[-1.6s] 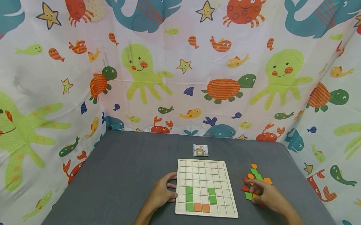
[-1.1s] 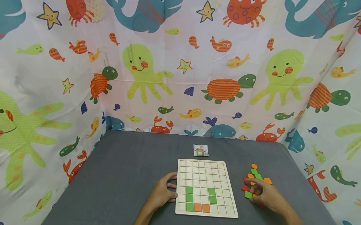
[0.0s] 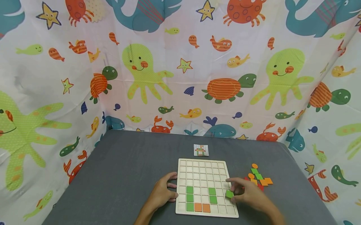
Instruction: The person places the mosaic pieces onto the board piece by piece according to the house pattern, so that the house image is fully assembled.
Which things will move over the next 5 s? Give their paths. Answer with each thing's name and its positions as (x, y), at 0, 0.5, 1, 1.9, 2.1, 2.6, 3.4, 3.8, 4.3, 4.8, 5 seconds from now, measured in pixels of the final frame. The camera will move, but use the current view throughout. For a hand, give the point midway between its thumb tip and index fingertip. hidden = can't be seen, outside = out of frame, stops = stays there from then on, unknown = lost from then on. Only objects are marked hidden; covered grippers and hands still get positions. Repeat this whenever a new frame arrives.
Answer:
green square tile: (229, 194) (221, 198) (216, 202) (214, 207) stops
right hand: (228, 190) (220, 194) (215, 197) (212, 200) (212, 200) (212, 200) (222, 187) (234, 180) (245, 175) (251, 176) (251, 176)

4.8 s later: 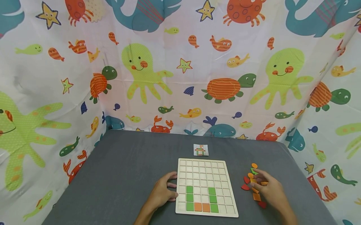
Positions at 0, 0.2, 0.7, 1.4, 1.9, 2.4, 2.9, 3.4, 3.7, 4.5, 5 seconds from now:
orange square tile: (253, 181) (253, 181) (253, 181) (253, 182) (252, 182) (246, 178) (231, 176) (216, 176) (208, 177) (196, 180) (192, 182)
right hand: (251, 176) (251, 176) (251, 178) (253, 178) (252, 176) (247, 172) (232, 170) (217, 171) (209, 172) (196, 175) (192, 176)

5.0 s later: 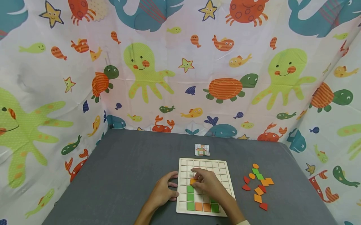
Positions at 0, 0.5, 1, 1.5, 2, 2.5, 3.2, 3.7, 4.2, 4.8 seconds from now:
right hand: (193, 176) (191, 176) (192, 176) (192, 176) (197, 173) (213, 166) (235, 163) (250, 166) (263, 171) (269, 176)

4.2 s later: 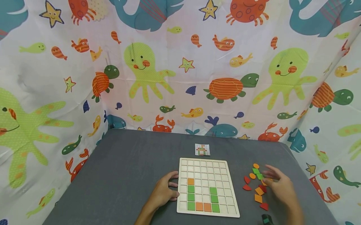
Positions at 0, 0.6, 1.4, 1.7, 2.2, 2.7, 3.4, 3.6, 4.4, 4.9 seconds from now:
orange square tile: hidden (270, 181) (271, 183) (270, 182) (259, 176) (239, 171) (219, 173) (215, 174) (203, 179) (200, 182)
right hand: (264, 171) (269, 176) (271, 178) (271, 176) (260, 170) (240, 165) (220, 167) (216, 168) (203, 173) (200, 176)

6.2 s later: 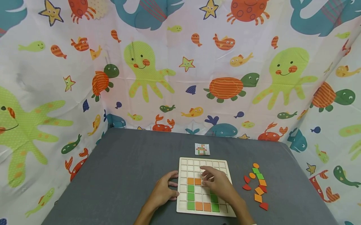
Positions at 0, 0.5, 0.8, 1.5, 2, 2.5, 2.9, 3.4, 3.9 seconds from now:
right hand: (201, 174) (214, 169) (224, 166) (244, 166) (257, 170) (262, 173) stops

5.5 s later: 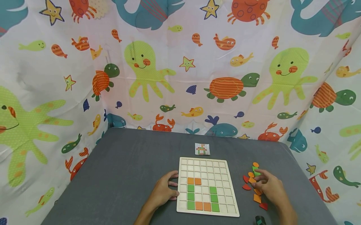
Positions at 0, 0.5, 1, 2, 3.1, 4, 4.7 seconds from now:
orange square tile: (252, 181) (241, 177) (223, 177) (207, 182) stops
right hand: (253, 176) (242, 172) (224, 172) (207, 177) (205, 178) (223, 171) (243, 173)

